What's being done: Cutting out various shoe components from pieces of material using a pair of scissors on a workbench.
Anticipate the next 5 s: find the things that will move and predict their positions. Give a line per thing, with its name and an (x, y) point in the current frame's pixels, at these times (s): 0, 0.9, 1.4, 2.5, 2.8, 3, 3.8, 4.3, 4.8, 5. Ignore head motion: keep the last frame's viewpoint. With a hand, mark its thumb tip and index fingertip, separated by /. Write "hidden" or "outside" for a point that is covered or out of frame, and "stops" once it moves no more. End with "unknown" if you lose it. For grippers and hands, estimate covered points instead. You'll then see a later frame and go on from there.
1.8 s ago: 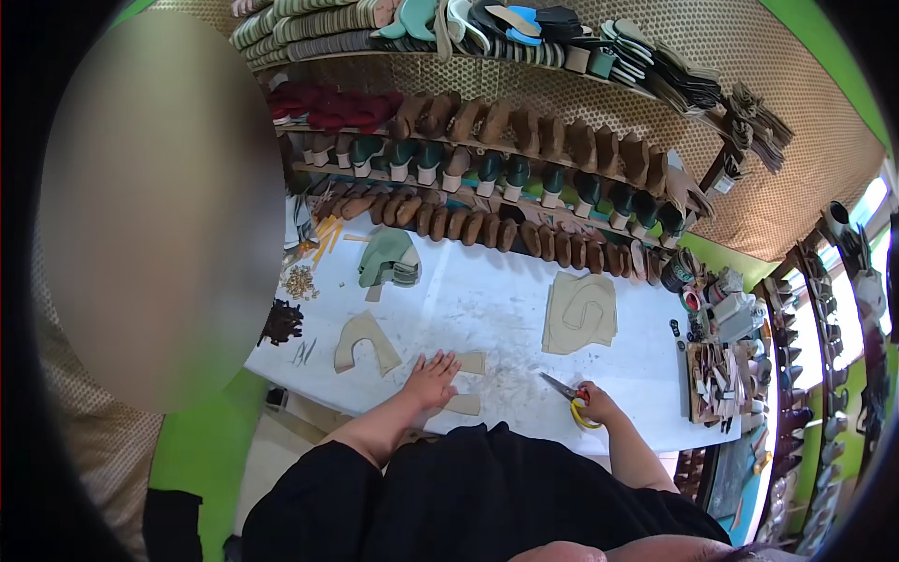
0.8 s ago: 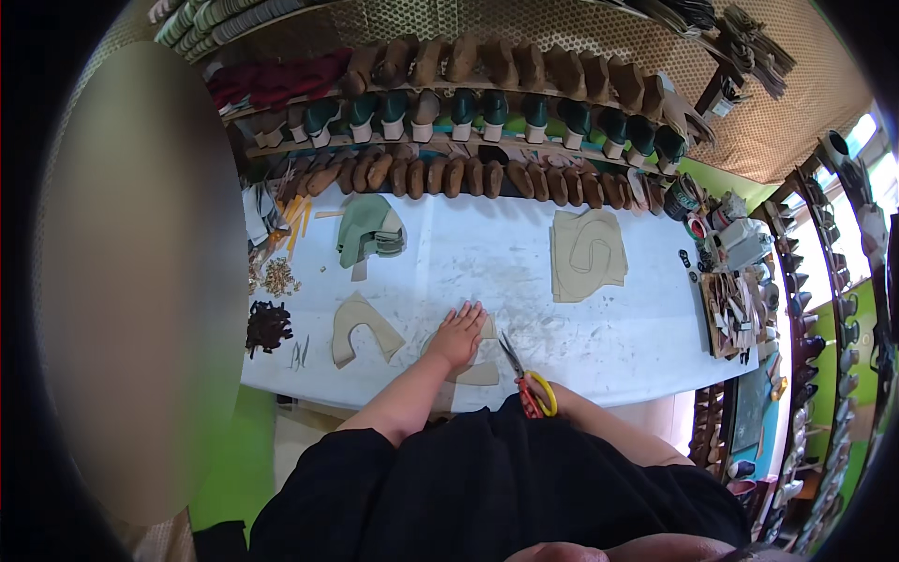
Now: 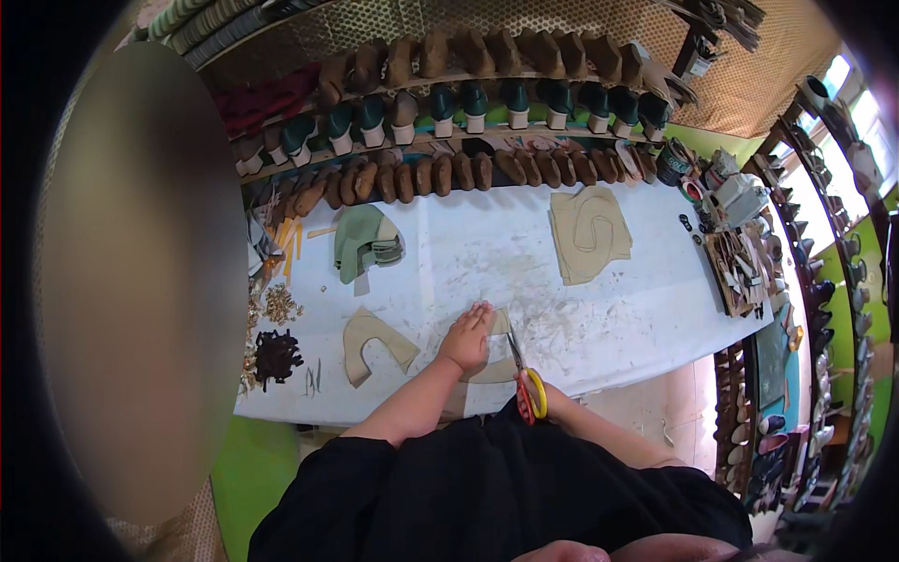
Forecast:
left hand: (485, 336)/(490, 306) (486, 332)/(492, 306) (496, 337)/(498, 316) (496, 337)/(498, 317) (496, 340)/(501, 322) (498, 338)/(505, 322) stops

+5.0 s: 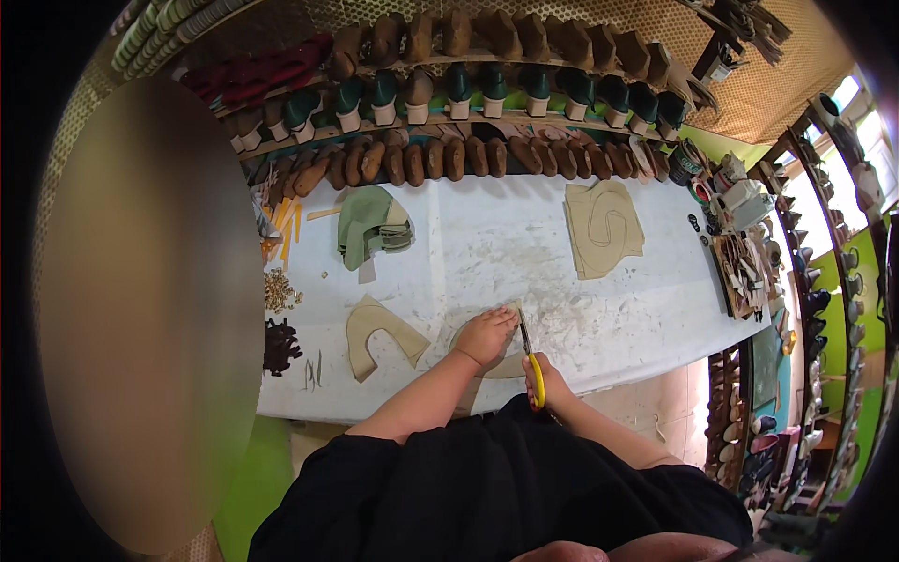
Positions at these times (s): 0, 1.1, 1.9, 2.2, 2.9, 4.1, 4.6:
scissors with red and yellow handles: (530, 354) (532, 351) (537, 345) (537, 345) (541, 341) (568, 317) (591, 310)
right hand: (521, 360)/(524, 365) (523, 356)/(531, 358) (530, 349)/(535, 356) (528, 350)/(535, 355) (535, 345)/(543, 351) (561, 328)/(574, 317) (595, 326)/(600, 300)

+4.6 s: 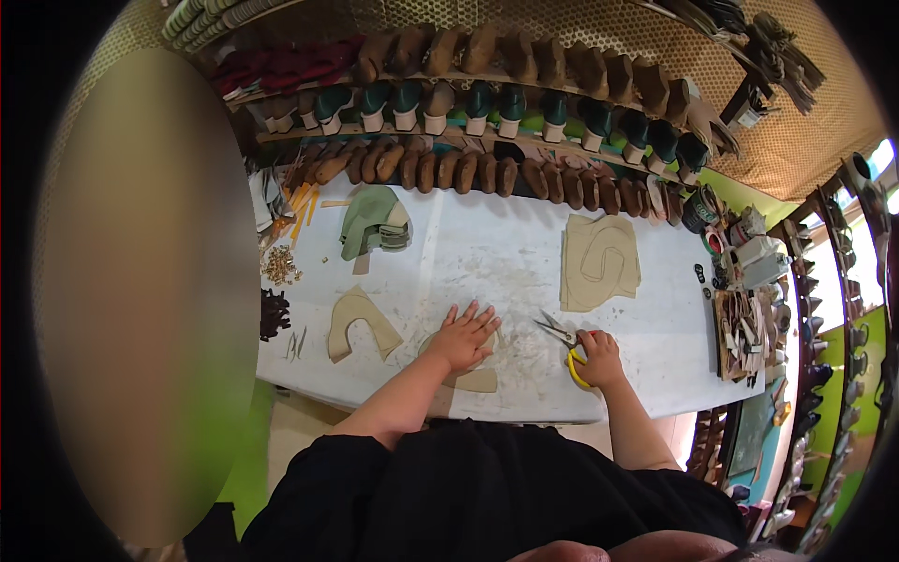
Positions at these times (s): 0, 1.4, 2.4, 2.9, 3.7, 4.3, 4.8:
U-shaped shoe upper piece, green with beige backing: (471, 371) (445, 343) (445, 343) (445, 343) (446, 347) (419, 359) (498, 373)
left hand: (489, 349)/(497, 320) (298, 350)/(296, 352) (308, 338)/(266, 323) (433, 365)/(410, 333) (433, 359)/(409, 348) (414, 335)/(409, 330) (472, 368)/(466, 362)
right hand: (571, 359)/(582, 334) (575, 350)/(575, 322) (574, 358)/(582, 325) (573, 359)/(575, 323) (573, 360)/(572, 324) (579, 358)/(581, 339) (520, 362)/(501, 315)

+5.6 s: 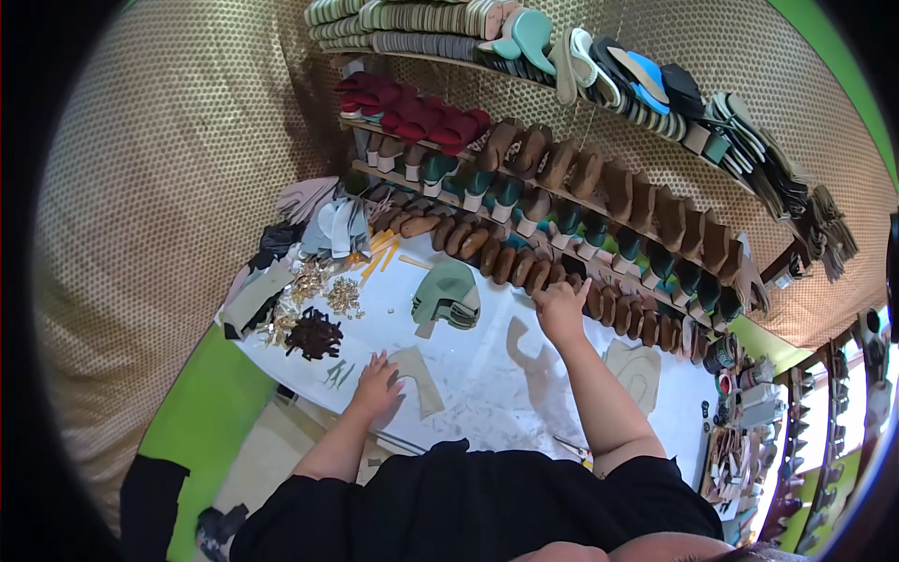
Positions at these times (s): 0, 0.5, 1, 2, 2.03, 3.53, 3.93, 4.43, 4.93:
U-shaped shoe upper piece, green with beige backing: (545, 326) (510, 329) stops
beige arch-shaped shoe upper piece with pointed corner: (413, 371) (413, 371) (413, 371) (402, 368) (402, 368) (516, 429) (512, 429) (513, 428) (503, 419)
left hand: (402, 387)/(396, 368) (375, 388)/(372, 369) (375, 388)/(371, 368) (379, 384)/(375, 366) (379, 384)/(375, 366) (447, 402)/(445, 407) (487, 437)/(478, 420) (476, 416)/(479, 405) (474, 409)/(470, 388)
right hand: (542, 309)/(540, 311) (512, 356)/(511, 350) (489, 346)/(507, 319) (415, 371)/(418, 343) (415, 371)/(418, 346) (555, 429)/(567, 417) (604, 468)/(618, 449) unknown

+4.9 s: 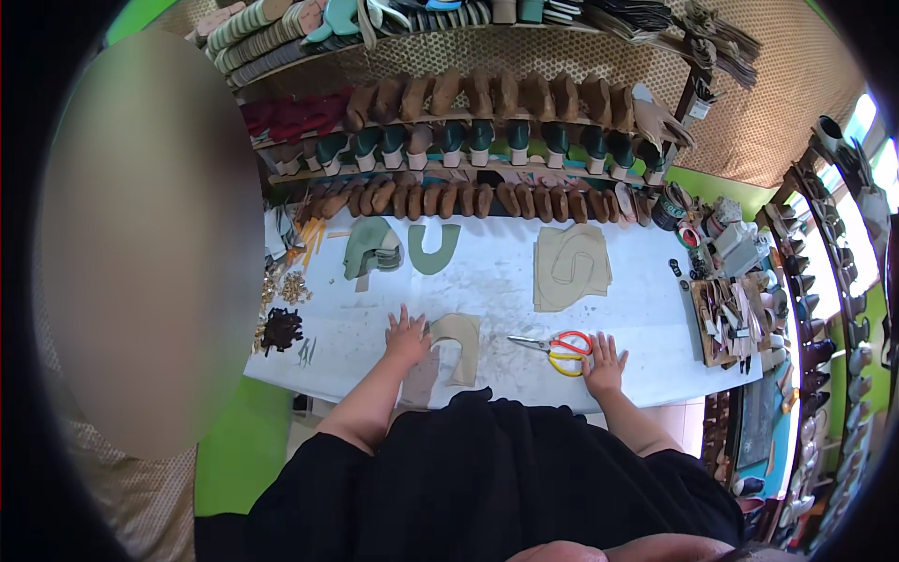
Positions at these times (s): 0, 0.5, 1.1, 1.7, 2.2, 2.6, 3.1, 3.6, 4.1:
beige arch-shaped shoe upper piece with pointed corner: (454, 337) (452, 337) (451, 337) (438, 340) (436, 344) (441, 344) (447, 340) (448, 339) (437, 333)
left hand: (430, 340)/(421, 322) (429, 344)/(420, 336) (423, 352)/(397, 343) (403, 360)/(397, 356) (402, 357)/(392, 351) (429, 330)/(424, 328) (445, 333)/(435, 305) (457, 344)/(448, 314) (463, 383)/(454, 350)

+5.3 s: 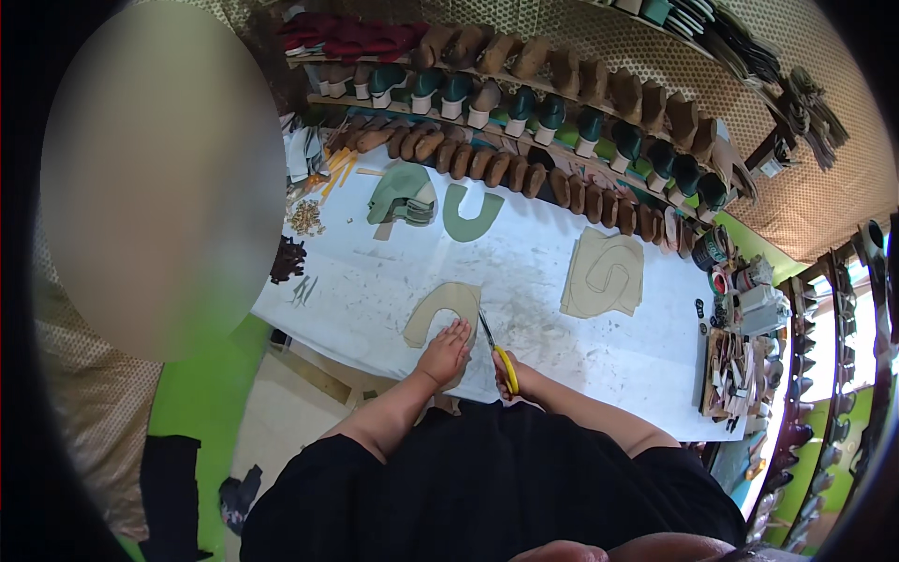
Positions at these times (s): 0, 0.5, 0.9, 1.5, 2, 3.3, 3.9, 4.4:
right hand: (491, 352)/(494, 364) (479, 343)/(481, 356) (477, 344)/(480, 358) (477, 348)/(479, 360) (479, 341)/(475, 357) (474, 343)/(480, 359) stops

